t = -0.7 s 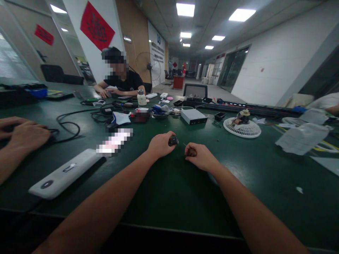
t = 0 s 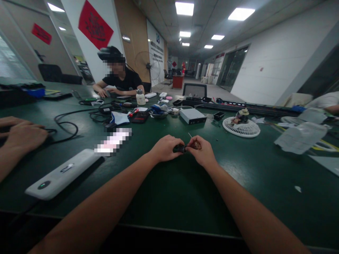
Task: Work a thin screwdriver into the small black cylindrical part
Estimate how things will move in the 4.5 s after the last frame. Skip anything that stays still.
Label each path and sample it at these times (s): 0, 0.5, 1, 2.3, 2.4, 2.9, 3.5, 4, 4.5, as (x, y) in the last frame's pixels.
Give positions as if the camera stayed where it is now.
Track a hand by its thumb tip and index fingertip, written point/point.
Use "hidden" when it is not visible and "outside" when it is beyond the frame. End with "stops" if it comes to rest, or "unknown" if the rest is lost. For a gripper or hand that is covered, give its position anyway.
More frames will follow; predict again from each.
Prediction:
small black cylindrical part: (179, 149) (177, 144) (175, 142) (175, 144) stops
left hand: (182, 153)/(183, 148) (178, 148)/(180, 143) (176, 146)/(176, 141) (176, 147)/(177, 142) stops
right hand: (187, 148)/(189, 146) (189, 140)/(187, 142) stops

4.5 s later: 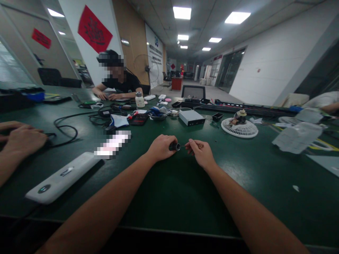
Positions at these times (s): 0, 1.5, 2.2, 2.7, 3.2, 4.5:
left hand: (175, 150)/(176, 146) (172, 149)/(175, 145) (170, 148)/(174, 145) (170, 148)/(174, 143) (174, 149)/(175, 144) (179, 155)/(183, 148)
right hand: (189, 139)/(185, 147) (186, 142)/(183, 150) (184, 144)/(181, 150) (191, 139)/(186, 145) (186, 151)/(186, 150) (184, 151)/(189, 151)

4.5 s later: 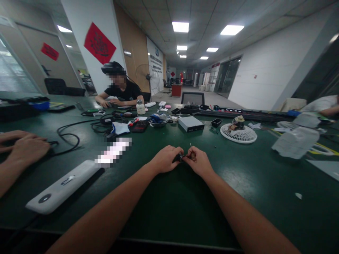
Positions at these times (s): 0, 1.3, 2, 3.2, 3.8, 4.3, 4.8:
small black cylindrical part: (177, 158) (172, 154) (173, 154) (173, 154) (174, 153) (172, 150) (178, 155)
thin screwdriver with amber handle: (193, 153) (188, 155) (188, 154) (190, 153) (192, 153) (184, 157) hidden
small round metal insert: (182, 158) hidden hidden hidden (178, 164) (177, 163) hidden
left hand: (179, 162)/(183, 155) (173, 154)/(172, 151) (174, 154)/(173, 151) (173, 156)/(174, 151) (173, 155)/(176, 152) (175, 153)/(173, 148) (181, 160)/(182, 154)
right hand: (184, 158)/(188, 157) (181, 155)/(178, 156) (181, 155)/(178, 156) (185, 150)/(184, 153) (186, 149)/(185, 154) (178, 167)/(179, 161) unknown

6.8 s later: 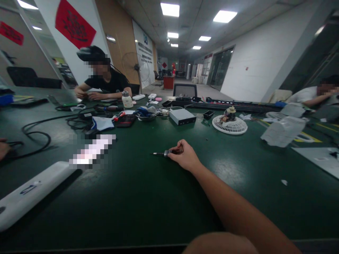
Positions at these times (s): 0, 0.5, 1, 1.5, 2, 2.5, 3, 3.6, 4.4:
small black cylindrical part: (162, 154) (161, 154) (166, 153) (171, 151) (161, 146) (161, 154) stops
thin screwdriver with amber handle: (179, 149) (178, 148) (179, 148) (180, 147) (177, 139) (176, 142) (177, 147) stops
right hand: (168, 154)/(177, 148) (168, 155)/(177, 148) (170, 155)/(176, 150) (167, 153)/(175, 149) (182, 139)/(172, 144) (182, 138)/(171, 149) (180, 140)/(171, 152) stops

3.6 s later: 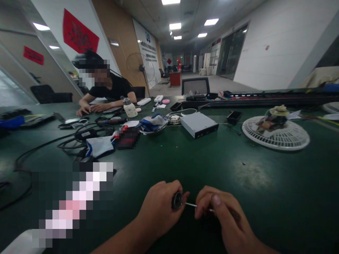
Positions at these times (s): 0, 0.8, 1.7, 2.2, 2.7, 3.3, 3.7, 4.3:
small black cylindrical part: (177, 201) (179, 198) (178, 199) (179, 197) (178, 191) (181, 195) (181, 193) (185, 206)
thin screwdriver with amber handle: (211, 210) (209, 210) (209, 218) (207, 214) (220, 193) (215, 193) (220, 194) (218, 195)
small round metal insert: hidden hidden hidden hidden (193, 201) (197, 200) (194, 196) (194, 210)
left hand: (184, 196)/(179, 201) (186, 195)/(182, 198) (187, 198)/(181, 199) (186, 197)/(181, 199) (179, 197)/(180, 188) (181, 200)/(185, 192) (184, 199)/(186, 189) (191, 210)/(194, 202)
right hand: (212, 194)/(197, 219) (211, 194)/(196, 216) (208, 199)/(196, 224) (204, 196)/(193, 221) (205, 189)/(198, 191) (201, 200)/(207, 200) (199, 200)/(212, 199) (196, 204)/(208, 199)

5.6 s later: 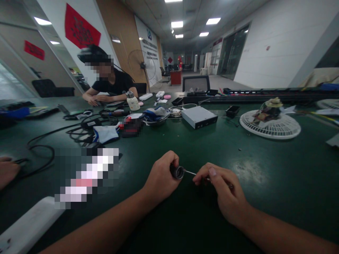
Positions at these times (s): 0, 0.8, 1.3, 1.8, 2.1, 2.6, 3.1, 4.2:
right hand: (208, 169)/(193, 183) (208, 169)/(196, 188) (207, 170)/(197, 189) (206, 174)/(196, 193) (206, 171)/(198, 191) (203, 175)/(195, 192) (205, 172)/(198, 191) (203, 173)/(197, 191)

